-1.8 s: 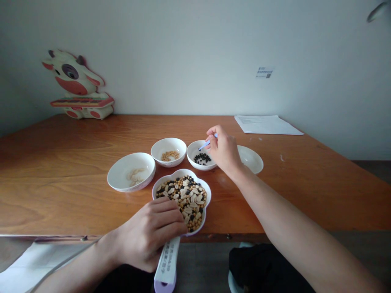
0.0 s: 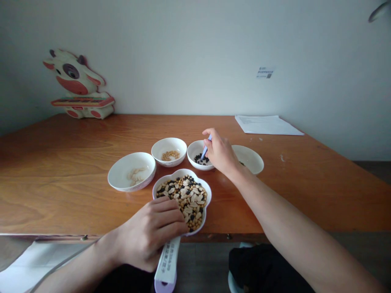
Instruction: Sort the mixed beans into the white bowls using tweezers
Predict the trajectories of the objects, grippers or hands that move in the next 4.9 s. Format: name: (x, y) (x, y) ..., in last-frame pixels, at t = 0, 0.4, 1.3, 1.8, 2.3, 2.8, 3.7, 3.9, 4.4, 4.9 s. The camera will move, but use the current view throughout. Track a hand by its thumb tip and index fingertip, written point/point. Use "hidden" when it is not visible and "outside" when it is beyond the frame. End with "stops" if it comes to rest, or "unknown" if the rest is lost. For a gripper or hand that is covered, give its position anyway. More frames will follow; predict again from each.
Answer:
purple tweezers: (206, 148) (198, 149) (204, 142) (194, 154) (186, 169) (185, 169) (186, 169) (185, 169) (185, 169) (193, 161)
right hand: (206, 141)/(201, 134) (198, 154)/(195, 148) (200, 146)/(203, 146) (184, 158)/(191, 158) (177, 171)/(182, 174) (177, 172)/(181, 175) (179, 171)/(181, 175) (178, 171)/(181, 175) (177, 171)/(181, 175) (186, 161)/(188, 166)

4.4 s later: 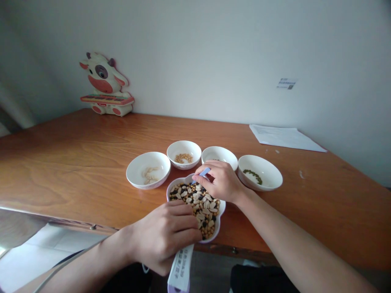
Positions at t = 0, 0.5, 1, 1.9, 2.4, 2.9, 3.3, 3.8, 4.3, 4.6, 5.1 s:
purple tweezers: (202, 174) (211, 167) (225, 150) (214, 169) (206, 179) (204, 177) (203, 177) (204, 174) (201, 176) (200, 177) (202, 180)
black bean: hidden (196, 173) (212, 156) hidden hidden hidden hidden hidden hidden hidden hidden
right hand: (194, 175)/(197, 179) (205, 166)/(206, 172) (219, 148)/(220, 151) (203, 169)/(204, 174) (199, 181)/(202, 188) (197, 177)/(199, 184) (196, 177)/(198, 183) (199, 173)/(200, 181) (195, 176)/(196, 182) (194, 177)/(195, 183) (195, 179)/(196, 186)

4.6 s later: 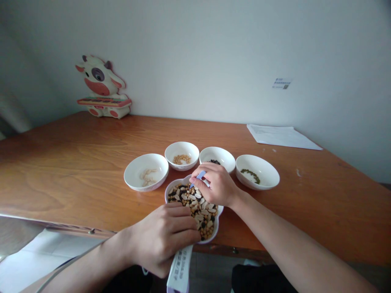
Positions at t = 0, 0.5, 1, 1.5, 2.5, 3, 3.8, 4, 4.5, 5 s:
purple tweezers: (198, 177) (199, 180) (222, 152) (220, 155) (199, 180) (197, 179) (194, 182) (196, 180) (206, 171) (205, 173)
left hand: (191, 251)/(201, 245) (191, 252)/(201, 246) (192, 251)/(201, 247) (192, 253)/(201, 247) (190, 252)/(203, 246) (188, 252)/(203, 245) (190, 251)/(201, 245) (190, 251)/(202, 244) (191, 251)/(200, 234) (190, 249)/(198, 234)
right hand: (191, 178)/(193, 184) (193, 180)/(194, 187) (217, 149)/(218, 155) (215, 153)/(215, 160) (193, 179)/(194, 187) (191, 179)/(193, 188) (187, 183)/(189, 188) (188, 182)/(190, 187) (198, 171)/(199, 178) (198, 174)/(198, 180)

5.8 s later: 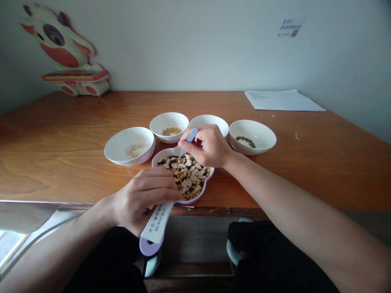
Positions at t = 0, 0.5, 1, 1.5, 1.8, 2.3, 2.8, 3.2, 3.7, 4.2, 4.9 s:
left hand: (175, 210)/(185, 201) (177, 210)/(185, 202) (178, 213)/(186, 203) (179, 214)/(187, 204) (179, 215)/(186, 204) (180, 214)/(186, 205) (177, 213)/(186, 205) (178, 211)/(186, 206) (176, 214)/(191, 207) (179, 215)/(195, 208) (179, 211)/(197, 210)

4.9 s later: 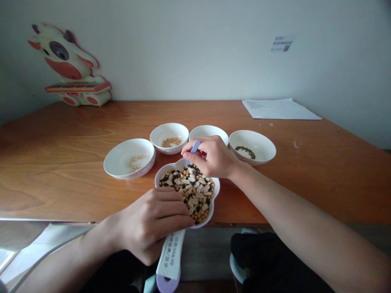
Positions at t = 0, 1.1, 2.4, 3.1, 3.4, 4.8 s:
purple tweezers: (192, 151) (225, 113) (185, 162) (185, 162) (183, 164) (189, 159)
flower-shaped purple handled dish of mixed beans: (187, 192) (187, 191) (186, 195) (186, 194) (186, 194) (195, 197)
left hand: (180, 231)/(199, 229) (185, 235)/(200, 227) (179, 239)/(196, 230) (177, 237)/(196, 230) (178, 238)/(196, 231) (189, 243)/(205, 234)
right hand: (185, 154)/(184, 159) (216, 110)/(214, 118) (176, 164)/(178, 169) (176, 163)/(179, 170) (175, 166)/(178, 173) (181, 160)/(184, 168)

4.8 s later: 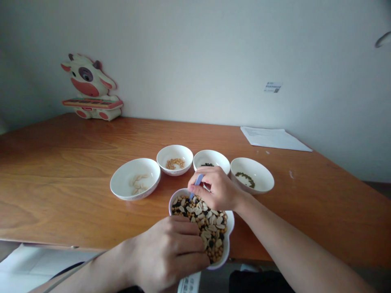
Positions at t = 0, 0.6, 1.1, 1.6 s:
purple tweezers: (196, 186) (199, 183) (206, 189) (200, 200)
left hand: (196, 282)/(211, 271) (190, 281)/(206, 272) (184, 261)/(199, 257) (181, 246)/(196, 245)
right hand: (189, 186)/(191, 194) (193, 184)/(195, 193) (196, 192)/(199, 199) (193, 202)/(195, 207)

